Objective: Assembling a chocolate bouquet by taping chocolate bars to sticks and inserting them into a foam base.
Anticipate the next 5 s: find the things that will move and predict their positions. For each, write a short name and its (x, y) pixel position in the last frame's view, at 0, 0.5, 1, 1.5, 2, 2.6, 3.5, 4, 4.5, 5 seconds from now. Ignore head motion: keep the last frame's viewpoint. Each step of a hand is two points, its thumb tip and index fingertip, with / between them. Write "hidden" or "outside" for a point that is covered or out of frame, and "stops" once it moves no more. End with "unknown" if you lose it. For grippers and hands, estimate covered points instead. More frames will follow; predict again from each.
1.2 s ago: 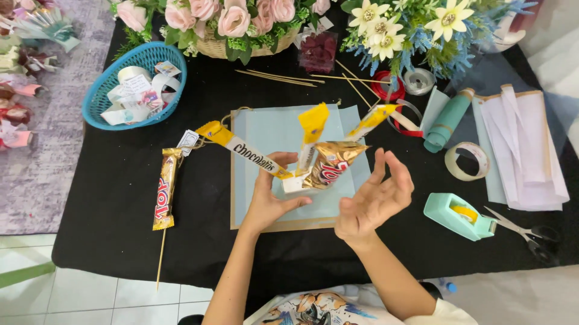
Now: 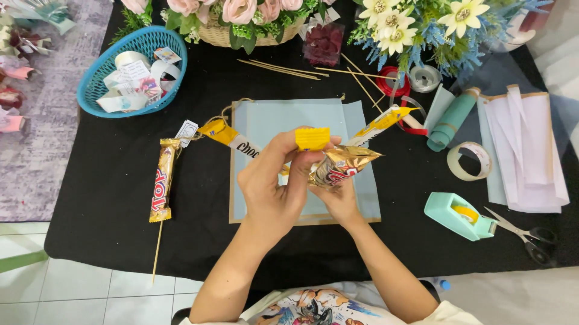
chocolate bar bouquet on white foam base: (317, 162) (320, 158) (320, 160) (312, 160) (311, 157) (319, 156) (319, 151) (318, 151) (312, 155) (314, 156)
left hand: (310, 147)/(320, 141) (326, 142)/(326, 131) (321, 144)/(318, 129) (264, 169)/(216, 146) (288, 168)/(250, 150) (312, 144)/(315, 136) (311, 154)/(303, 124) (309, 145)/(313, 131) (242, 201)/(218, 200) (347, 203)/(305, 177)
right hand: (310, 183)/(323, 154) (309, 186)/(313, 169) (308, 184)/(311, 170) (306, 181)/(309, 167) (304, 180)/(308, 163) (306, 182)/(310, 169) (304, 181)/(308, 168) (307, 182)/(310, 168) (307, 181)/(313, 160) (313, 181)/(319, 152)

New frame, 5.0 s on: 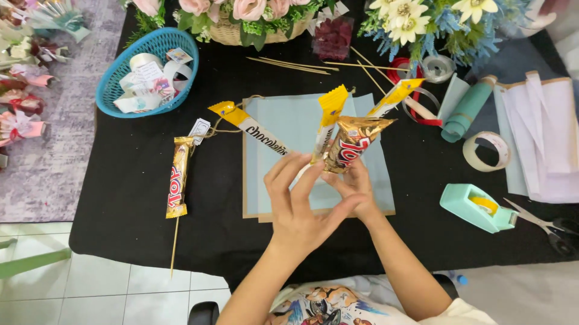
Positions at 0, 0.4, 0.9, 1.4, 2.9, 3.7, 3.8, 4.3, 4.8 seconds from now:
chocolate bar bouquet on white foam base: (324, 148) (336, 133) (319, 146) (324, 152) (321, 148) (322, 142) (333, 146) (395, 169) (382, 163)
left hand: (358, 192)/(315, 166) (374, 130)/(363, 116) (370, 147)/(359, 132) (353, 166)/(328, 160) (352, 177)/(320, 164) (336, 180)/(307, 150) (336, 185)/(311, 155) (344, 194)/(323, 187) (342, 195)/(319, 188)
right hand: (323, 173)/(328, 144) (327, 175)/(332, 150) (341, 176)/(333, 165) (321, 181)/(331, 151) (319, 177)/(329, 157) (335, 178)/(359, 154) (336, 172)/(357, 158) (368, 194)/(385, 174) (361, 192)/(377, 175)

